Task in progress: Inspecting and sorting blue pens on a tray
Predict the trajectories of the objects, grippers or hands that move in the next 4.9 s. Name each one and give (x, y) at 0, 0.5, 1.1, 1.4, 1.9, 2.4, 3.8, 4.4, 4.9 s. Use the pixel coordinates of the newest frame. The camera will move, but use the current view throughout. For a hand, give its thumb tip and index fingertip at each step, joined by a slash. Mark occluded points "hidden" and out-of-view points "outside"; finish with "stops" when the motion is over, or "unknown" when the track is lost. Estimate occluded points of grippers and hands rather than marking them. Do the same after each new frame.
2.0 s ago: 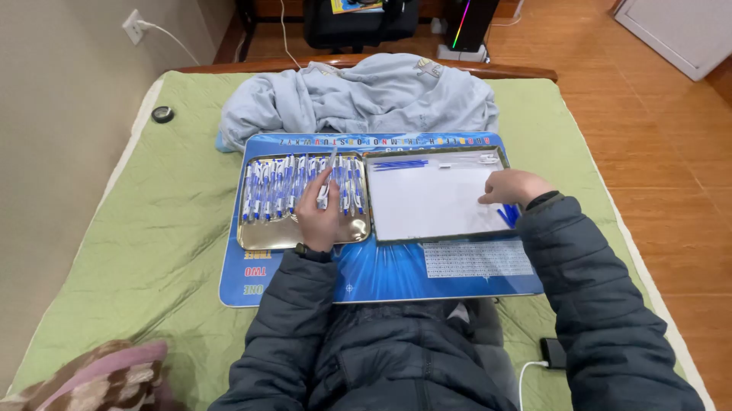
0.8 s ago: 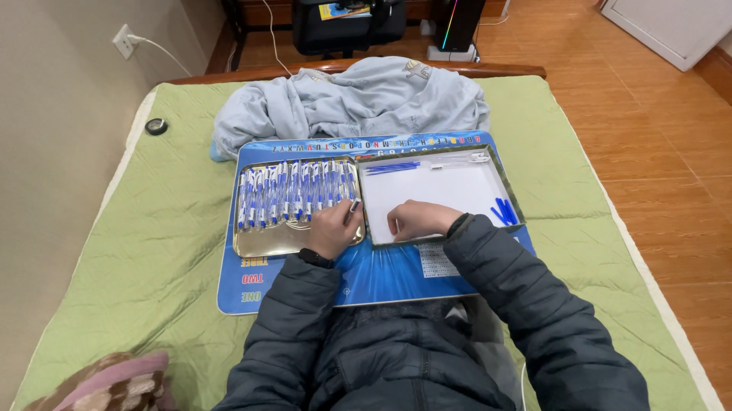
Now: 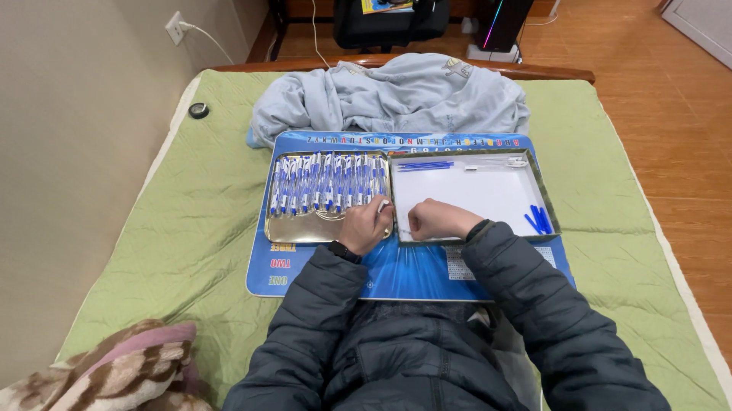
clear pen barrel with white and blue grip: (382, 207) (384, 199) (386, 198) (390, 198) (390, 198) (393, 202) (386, 196) (384, 203) (404, 197)
left hand: (395, 211)/(389, 210) (394, 205)/(387, 190) (392, 202)/(393, 194) (393, 203)/(395, 195) (393, 203)/(395, 195) (398, 206)/(402, 197) (392, 200)/(392, 190) (378, 202)/(396, 184) (415, 199)/(415, 188)
right hand: (413, 235)/(417, 235) (415, 216)/(411, 211) (409, 193)/(405, 189) (409, 193)/(406, 192) (409, 195)/(406, 195) (405, 196)/(407, 202) (443, 190)/(438, 184) (435, 210)/(422, 198) (426, 197)/(427, 184)

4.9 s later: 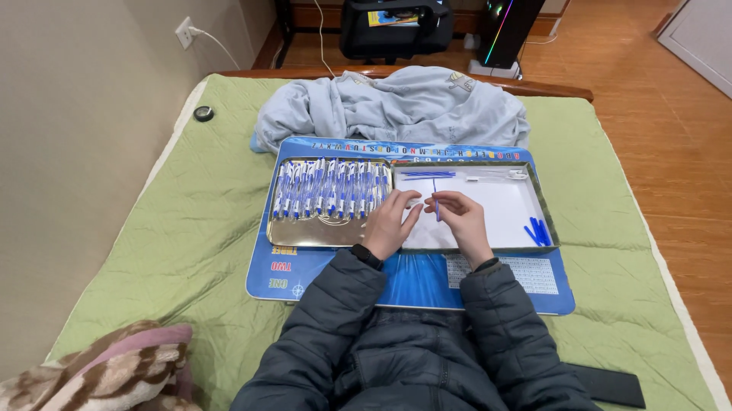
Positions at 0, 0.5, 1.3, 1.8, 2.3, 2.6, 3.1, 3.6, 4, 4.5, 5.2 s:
blue plastic pen top: hidden hidden hidden hidden hidden hidden (468, 196) (430, 202) (428, 201) (426, 202) (422, 205)
right hand: (431, 205)/(433, 192) (449, 194)/(443, 188) (450, 196)/(442, 191) (462, 207)/(462, 204) (537, 222)/(537, 224) (533, 231)/(533, 232) (472, 194)/(471, 184) (436, 200)/(435, 191) (434, 200)/(432, 192) (437, 198)/(435, 196) (428, 204)/(426, 196)

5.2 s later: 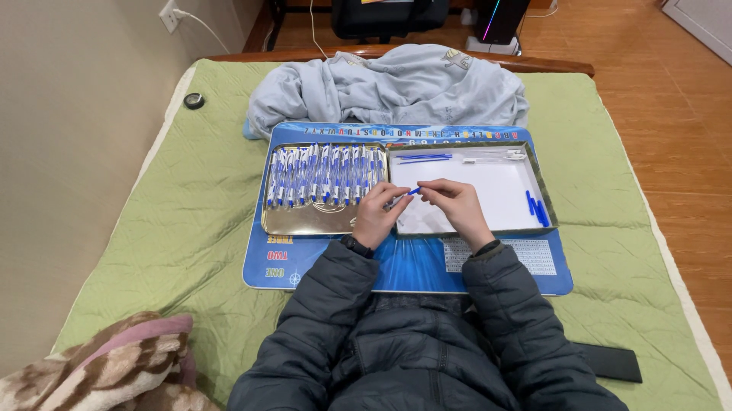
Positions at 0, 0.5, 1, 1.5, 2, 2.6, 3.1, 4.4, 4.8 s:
clear pen barrel with white and blue grip: (396, 200) (398, 201) (410, 196) (412, 194) (413, 192) (413, 196) (368, 173) hidden hidden
left hand: (410, 198)/(411, 190) (413, 202)/(405, 182) (411, 202)/(411, 191) (407, 199)/(411, 192) (409, 199)/(411, 191) (408, 200)/(408, 193) (374, 172)/(374, 166) (374, 184)/(381, 183) (410, 207)/(418, 212)
right hand: (420, 191)/(418, 183) (414, 198)/(412, 191) (432, 187)/(428, 181) (434, 188)/(419, 187) (438, 184)/(421, 181) (436, 187)/(417, 187) (439, 182)/(420, 179) (457, 171)/(445, 176) (483, 166)/(482, 164)

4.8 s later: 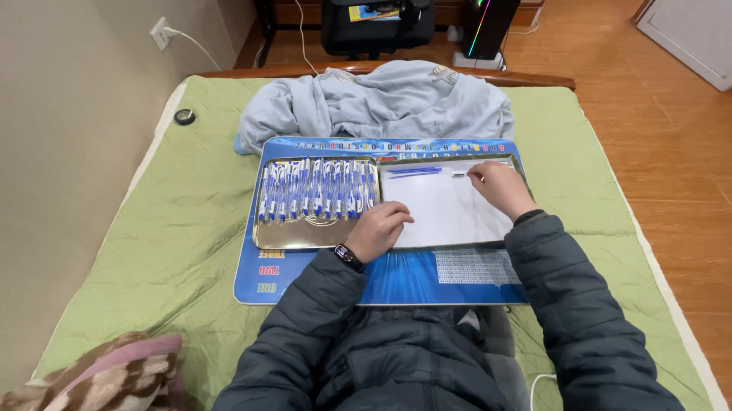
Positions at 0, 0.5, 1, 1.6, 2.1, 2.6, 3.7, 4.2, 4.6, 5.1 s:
clear pen barrel with white and blue grip: (467, 175) (465, 177) (421, 191) (383, 200) (392, 206) (389, 200) (387, 197) stops
left hand: (402, 218)/(410, 223) (384, 211)/(396, 216) (394, 209)/(398, 196) (384, 202)/(384, 195) (388, 210)/(391, 199) (394, 208)/(386, 186) (381, 201)/(382, 201) stops
right hand: (471, 177)/(470, 175) (461, 180)/(462, 172) (420, 193)/(425, 185) (393, 220)/(392, 211) (387, 239)/(389, 230) (396, 235)/(392, 231) (403, 187)/(401, 180) (405, 186)/(402, 183) (408, 184)/(406, 182) (428, 186)/(425, 173)

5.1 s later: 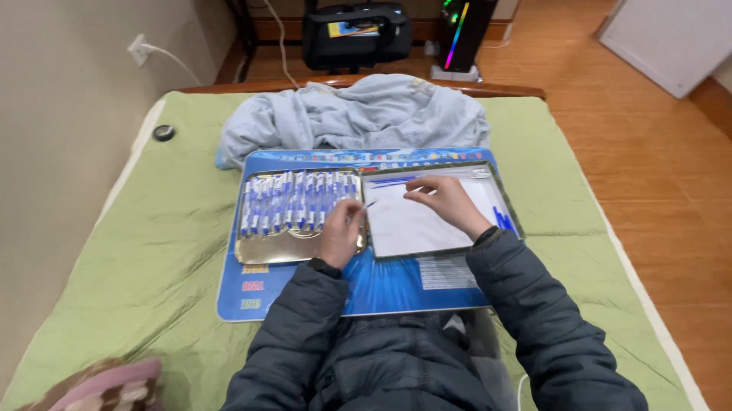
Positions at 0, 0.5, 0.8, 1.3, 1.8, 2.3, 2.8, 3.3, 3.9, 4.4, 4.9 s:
thin blue ink refill: hidden hidden hidden hidden (400, 207) (412, 195) (416, 206) (416, 201) (408, 182) (417, 199) (414, 199)
left hand: (364, 212)/(361, 209) (363, 209)/(358, 205) (365, 209)/(359, 205) (365, 210)/(359, 205) (367, 209)/(359, 205) (371, 214)/(364, 210) (369, 212)/(363, 207) (368, 215)/(376, 200) (375, 217)/(382, 204) (379, 219)/(378, 211) (379, 219)/(379, 214)
right hand: (408, 196)/(405, 183) (462, 221)/(463, 220) (403, 202)/(397, 186) (403, 194)/(402, 186) (416, 208)/(416, 207) (416, 206)/(417, 191) (425, 211)/(429, 208) (420, 212)/(416, 209) (406, 195)/(406, 191) (413, 202)/(414, 194) (415, 198)/(412, 193)

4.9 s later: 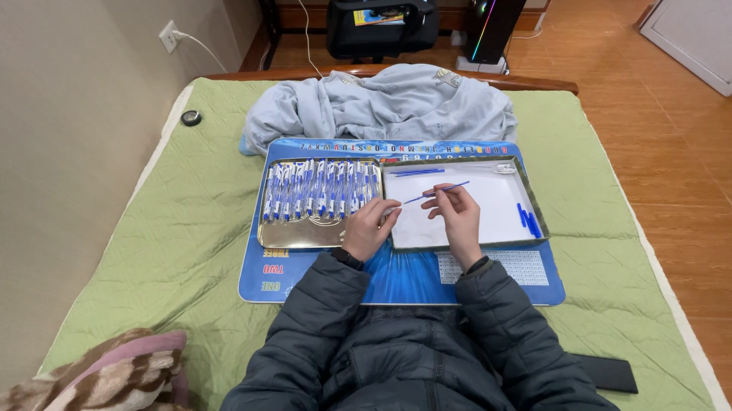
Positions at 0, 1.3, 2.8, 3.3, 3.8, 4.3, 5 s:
clear pen barrel with white and blue grip: (388, 212) (364, 198) (391, 208) (403, 216) (401, 216) stops
blue plastic pen top: hidden hidden (478, 183) (426, 203) (427, 203) (422, 208) (418, 212)
left hand: (400, 212)/(400, 206) (373, 195)/(370, 186) (396, 212)/(405, 198) (412, 220)/(417, 208) stops
right hand: (439, 191)/(435, 187) (500, 193)/(509, 192) (476, 193)/(477, 181) (428, 203)/(427, 194) (431, 202)/(429, 192) (421, 212)/(418, 201) (421, 214)/(418, 206)

